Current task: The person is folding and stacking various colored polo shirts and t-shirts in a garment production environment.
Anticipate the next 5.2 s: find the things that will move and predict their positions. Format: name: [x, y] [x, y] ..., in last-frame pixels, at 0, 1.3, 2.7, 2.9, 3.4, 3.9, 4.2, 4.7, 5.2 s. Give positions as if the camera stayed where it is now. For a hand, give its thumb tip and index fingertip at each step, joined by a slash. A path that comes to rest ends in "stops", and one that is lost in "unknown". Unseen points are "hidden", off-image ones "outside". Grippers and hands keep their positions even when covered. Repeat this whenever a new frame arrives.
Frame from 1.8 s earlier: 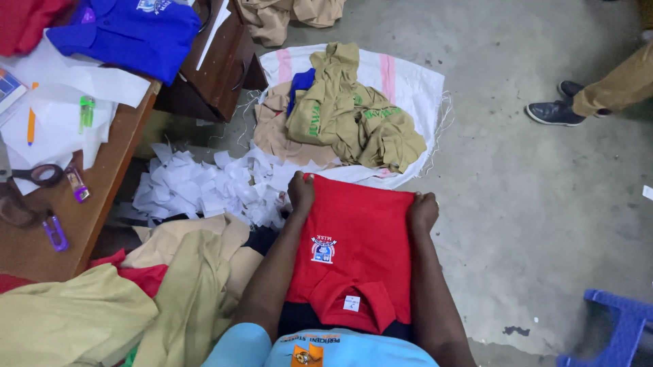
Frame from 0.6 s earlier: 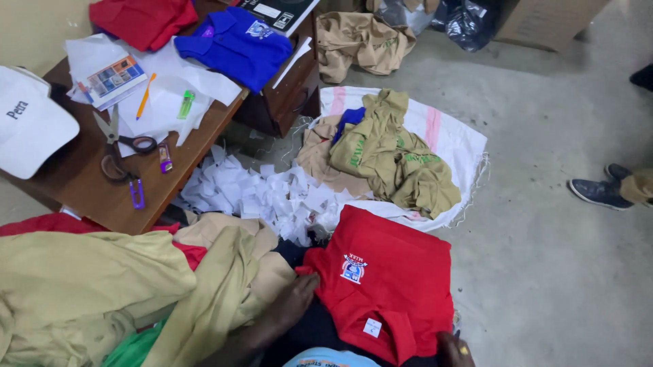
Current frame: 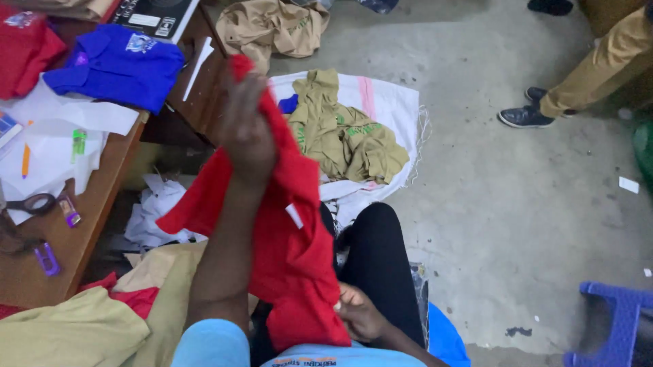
red polo shirt with crest: [281, 224] [349, 246] [339, 241] [334, 254] [345, 264] [343, 269] [340, 277] [336, 273] [340, 278]
left hand: [250, 105]/[266, 83] [268, 242]/[276, 228] [246, 242]/[248, 242] [240, 256]/[241, 257] [278, 230]/[288, 217] [272, 234]/[278, 228] [265, 266]/[271, 258] [292, 260]/[293, 253] [279, 264]/[289, 256]
right hand: [333, 307]/[320, 295] [430, 282]/[424, 271] [438, 269]/[435, 271] [433, 293]/[437, 292] [410, 224]/[417, 226] [409, 235]/[416, 227] [420, 282]/[421, 287] [369, 277]/[373, 258] [385, 274]/[384, 265]

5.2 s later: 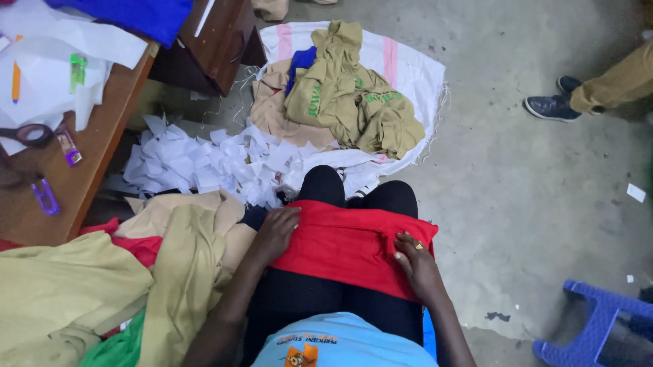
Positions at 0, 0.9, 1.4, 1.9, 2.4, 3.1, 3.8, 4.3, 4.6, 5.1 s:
red polo shirt with crest: [349, 248] [352, 244] [389, 248] [390, 251] [397, 243] [317, 216] outside outside stops
khaki polo shirt with green lettering: [66, 296] [66, 296] [66, 296] [66, 296] [66, 296] [66, 296] [66, 296] outside outside [395, 235]
left hand: [287, 226]/[297, 219] [270, 238]/[262, 220] [326, 198]/[335, 177] [437, 260]/[439, 233] [414, 263]/[424, 242] [293, 196]/[292, 181] [125, 18]/[82, 12] [77, 274]/[1, 303] outside/[6, 308] [409, 300]/[403, 272]
right hand: [396, 249]/[396, 240] [293, 242]/[309, 215] [359, 252]/[355, 206] [467, 273]/[456, 269] [458, 254]/[443, 244] [340, 186]/[338, 185] [258, 86]/[259, 81] [322, 224]/[311, 207] [333, 228]/[323, 222] [371, 185]/[356, 182]

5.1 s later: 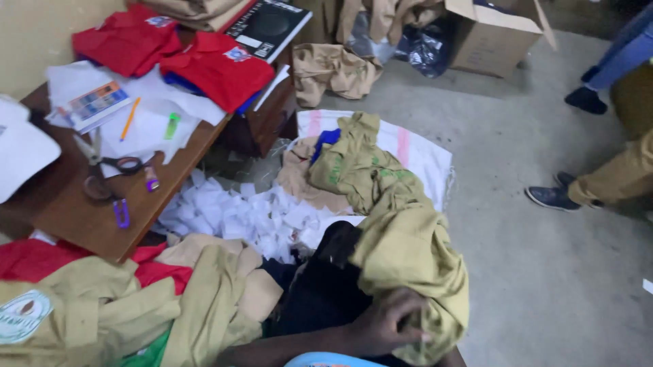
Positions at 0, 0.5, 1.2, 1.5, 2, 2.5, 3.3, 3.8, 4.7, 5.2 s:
khaki polo shirt with green lettering: [413, 270] [413, 208] [384, 268] [380, 275] [406, 231] [373, 268] [384, 252] [382, 249] [385, 259] [383, 251]
left hand: [424, 340]/[418, 314] [344, 216]/[344, 211] [365, 233]/[366, 223] [348, 241]/[350, 230] [359, 274]/[358, 254] [340, 315]/[341, 290] [343, 260]/[341, 253] [370, 284]/[369, 255] [330, 266]/[330, 256] [348, 317]/[353, 304]
right hand: [388, 241]/[374, 238] [412, 281]/[408, 282] [410, 258]/[416, 247] [417, 268]/[429, 267] [451, 262]/[465, 236] [397, 316]/[404, 287] [408, 270]/[408, 261] [405, 261]/[399, 263] [427, 291]/[437, 272] [411, 321]/[405, 315]

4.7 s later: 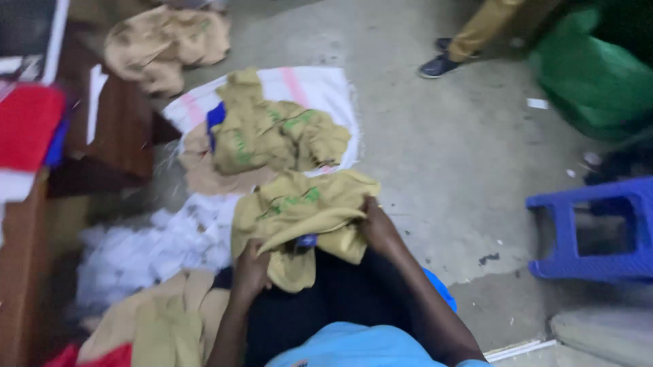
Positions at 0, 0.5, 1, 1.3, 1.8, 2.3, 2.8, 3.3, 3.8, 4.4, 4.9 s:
khaki polo shirt with green lettering: [304, 219] [298, 216] [289, 218] [289, 226] [293, 226] [290, 231] [287, 226] [296, 236] [294, 230] [277, 211] [167, 141]
left hand: [264, 252]/[261, 241] [301, 288]/[301, 273] [302, 256]/[298, 254] [305, 254]/[309, 260] [304, 253]/[304, 264] [311, 265]/[307, 275] [312, 259]/[307, 260] [355, 312]/[348, 311] [224, 276]/[231, 265] [179, 243]/[180, 236] outside
right hand: [359, 222]/[360, 198] [354, 259]/[347, 258] [328, 260]/[316, 258] [314, 265]/[308, 258] [312, 260]/[308, 250] [315, 265]/[316, 261] [316, 244]/[324, 242] [305, 268]/[320, 271] [316, 261]/[309, 263] [363, 180]/[359, 179] [304, 9]/[295, 3]

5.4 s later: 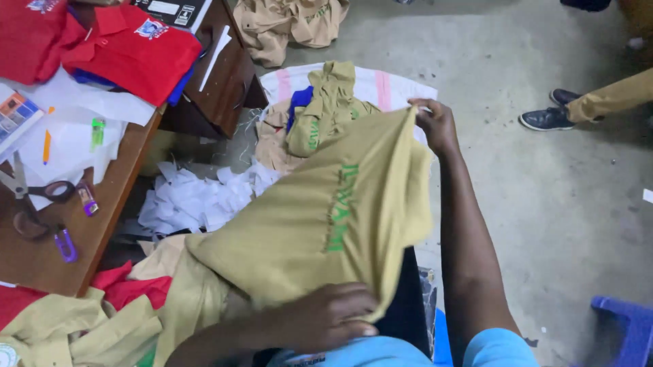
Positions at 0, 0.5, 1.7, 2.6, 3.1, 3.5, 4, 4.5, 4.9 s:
khaki polo shirt with green lettering: [321, 214] [352, 257] [326, 253] [332, 249] [345, 242] [342, 217] [333, 260] [347, 261] [353, 258]
left hand: [376, 333]/[373, 316] [357, 297]/[367, 294] [157, 254]/[167, 237] [196, 250]/[196, 238] [239, 253]/[232, 244] [219, 193]/[207, 197] [215, 265]/[214, 255] [409, 264]/[409, 253] [367, 297]/[370, 304]
right hand: [415, 111]/[412, 110] [412, 282]/[412, 262] [472, 316]/[453, 299] [462, 276]/[451, 272] [441, 277]/[434, 276] [480, 218]/[484, 218] [441, 310]/[444, 319] [433, 275]/[401, 287] [432, 286]/[435, 293]

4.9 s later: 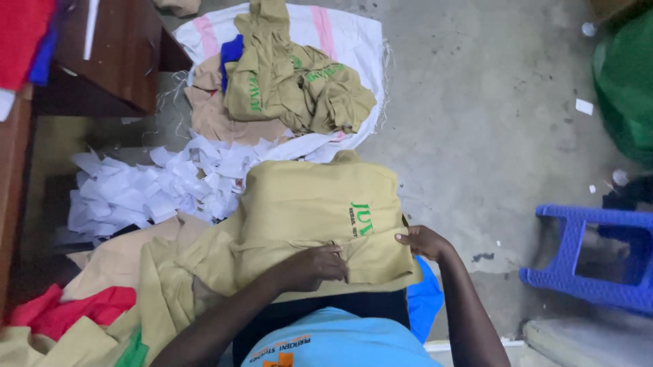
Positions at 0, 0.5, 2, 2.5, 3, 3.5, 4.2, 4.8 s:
khaki polo shirt with green lettering: [316, 226] [320, 234] [313, 246] [305, 248] [291, 239] [300, 246] [313, 250] [359, 244]
left hand: [335, 266]/[339, 272] [258, 192]/[265, 186] [346, 213]/[343, 206] [238, 317]/[236, 307] [209, 279]/[195, 246] [224, 245]/[206, 195] [231, 244]/[238, 227] [387, 214]/[372, 193]
right hand: [398, 238]/[401, 244] [357, 155]/[365, 173] [394, 209]/[402, 205] [331, 207]/[340, 183] [250, 245]/[256, 216] [223, 237]/[227, 215] [275, 263]/[288, 228] [350, 278]/[336, 277]

